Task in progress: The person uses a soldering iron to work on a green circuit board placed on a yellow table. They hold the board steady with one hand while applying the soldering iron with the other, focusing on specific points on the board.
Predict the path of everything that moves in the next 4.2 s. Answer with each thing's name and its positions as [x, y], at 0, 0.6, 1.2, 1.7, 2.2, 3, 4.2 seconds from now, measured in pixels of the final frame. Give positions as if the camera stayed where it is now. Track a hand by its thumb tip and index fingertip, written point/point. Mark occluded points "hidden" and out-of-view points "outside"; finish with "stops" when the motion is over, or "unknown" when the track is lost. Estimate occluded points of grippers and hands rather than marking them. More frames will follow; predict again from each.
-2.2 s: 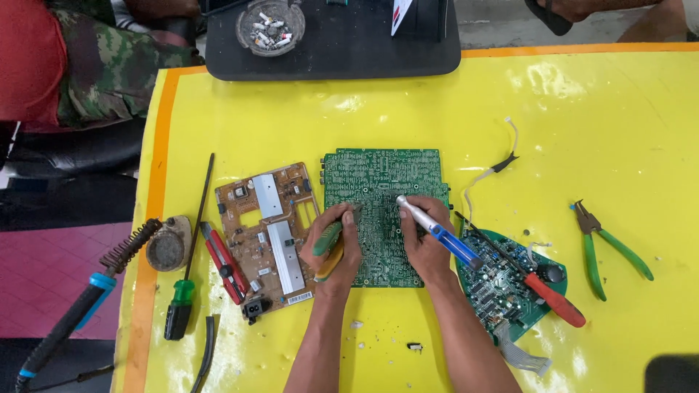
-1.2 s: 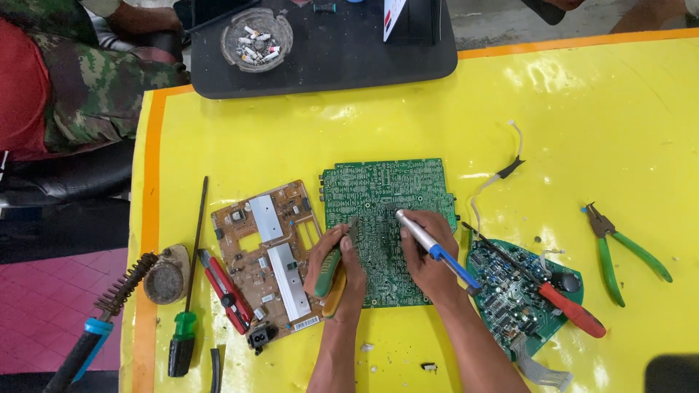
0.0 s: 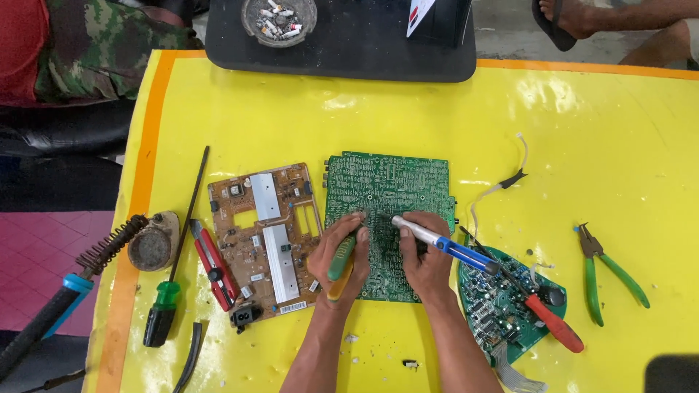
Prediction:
green and yellow handled cutters: [343, 260] [351, 260] [349, 259] [336, 252] [335, 251] [315, 241] [334, 244]
blue and silver desoldering pump: [443, 243] [442, 247] [438, 247] [428, 254] [424, 256] [432, 258] [448, 251]
left hand: [363, 228]/[358, 220] [375, 233]/[370, 223] [367, 229]/[363, 219] [355, 223]/[349, 215] [355, 224]/[350, 215] [336, 220]/[332, 212] [363, 231]/[364, 221]

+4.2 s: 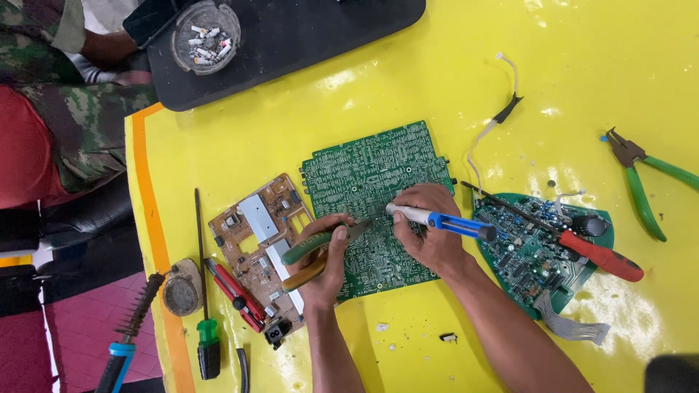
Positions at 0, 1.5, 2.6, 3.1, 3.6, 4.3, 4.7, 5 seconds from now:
green rectangular circuit board: [376, 210] [369, 214] [367, 216] [369, 216] [367, 216] stops
green and yellow handled cutters: [318, 250] [327, 249] [344, 249] [349, 249] [337, 249] [301, 248] [295, 255] [294, 254]
blue and silver desoldering pump: [439, 221] [465, 209] [469, 208] [479, 197] [471, 197] [446, 214] [442, 213] [441, 218]
left hand: [344, 227]/[342, 218] [358, 223]/[354, 213] [368, 223]/[362, 212] [376, 224]/[368, 213] [358, 221]/[350, 210] [324, 222]/[318, 212] [316, 227]/[309, 216] [319, 227]/[312, 216]
right hand: [394, 211]/[393, 205] [414, 202]/[417, 200] [423, 193]/[423, 194] [427, 192]/[426, 194] [419, 198]/[420, 200] [397, 206]/[402, 203] [393, 210]/[398, 207] [392, 209]/[395, 204]

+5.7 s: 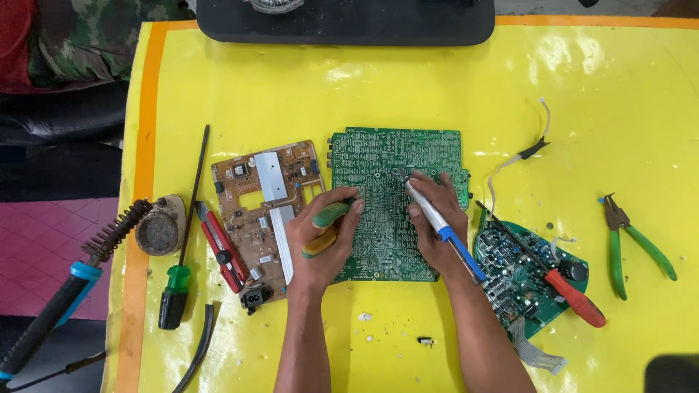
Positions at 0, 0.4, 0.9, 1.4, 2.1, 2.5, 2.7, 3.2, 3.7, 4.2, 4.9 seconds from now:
green rectangular circuit board: [398, 204] [397, 204] [397, 198] [397, 197] [399, 195] [408, 191] [406, 190] [408, 190] [406, 190] stops
green and yellow handled cutters: [328, 223] [325, 222] [335, 223] [350, 235] [359, 243] [360, 236] [361, 241] [358, 238] [361, 238] [364, 240] [377, 242]
blue and silver desoldering pump: [443, 230] [437, 229] [457, 230] [450, 233] [458, 230] [456, 232] [461, 228] [464, 229] [465, 229] [473, 226] [472, 227]
left hand: [359, 204]/[357, 190] [359, 207]/[357, 193] [361, 200]/[355, 186] [370, 202]/[367, 202] [378, 209]/[375, 211] [379, 207]/[378, 207] [383, 207]/[377, 209] [375, 207]/[372, 208] [379, 206]/[377, 207] [388, 211]/[383, 211] [407, 217]/[399, 213]
right hand: [409, 204]/[408, 182] [419, 199]/[422, 177] [418, 206]/[415, 193] [416, 207]/[412, 196] [420, 206]/[417, 194] [428, 200]/[425, 190] [430, 201]/[426, 193] [436, 201]/[434, 189] [438, 196]/[437, 187] [441, 197]/[437, 190] [438, 203]/[434, 196]

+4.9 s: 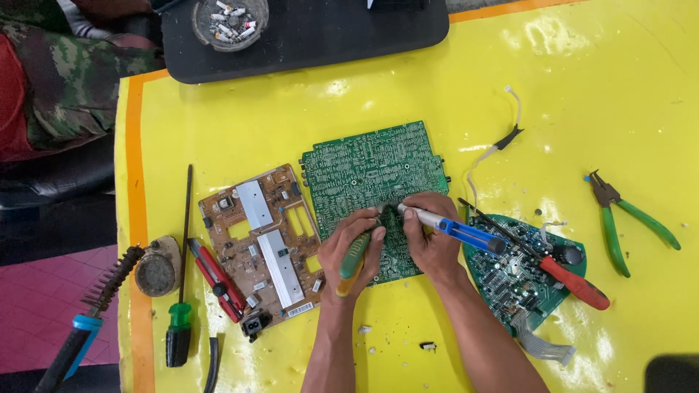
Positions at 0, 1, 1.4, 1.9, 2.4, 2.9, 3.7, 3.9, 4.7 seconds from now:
green and yellow handled cutters: [356, 254] [348, 255] [330, 252] [317, 255] [316, 252] [313, 253] [323, 252] [326, 250] [337, 253]
blue and silver desoldering pump: [448, 226] [440, 231] [435, 234] [431, 236] [409, 240] [411, 242] [409, 240] [416, 234] [417, 236]
left hand: [382, 226]/[374, 223] [370, 223]/[365, 221] [351, 220]/[345, 216] [334, 217]/[332, 214] [333, 217]/[329, 213] [330, 219]/[326, 214] [341, 218]/[335, 213] [343, 218]/[339, 213] [355, 219]/[348, 213]
right hand: [411, 207]/[407, 201] [405, 208]/[402, 197] [398, 211]/[396, 202] [391, 217]/[386, 210] [373, 222]/[374, 212] [378, 220]/[378, 209] [377, 214]/[378, 199] [388, 209]/[390, 191] [386, 213]/[387, 197]

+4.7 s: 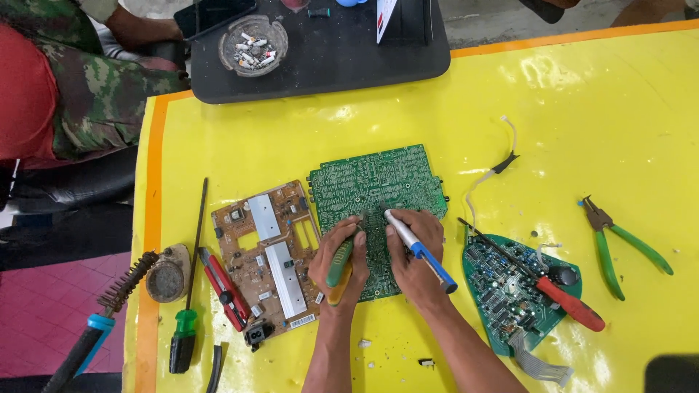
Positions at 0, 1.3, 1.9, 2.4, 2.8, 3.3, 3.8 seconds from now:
green and yellow handled cutters: [342, 264] [351, 258] [343, 257] [342, 257] [337, 256] [328, 257] [325, 255]
blue and silver desoldering pump: [418, 250] [436, 245] [437, 246] [428, 249] stops
right hand: [389, 228]/[390, 213] [404, 222]/[404, 219] [401, 222]/[403, 219] [394, 227]/[394, 223] [401, 223]/[399, 215] [396, 225]/[399, 220] [393, 228]/[394, 223]

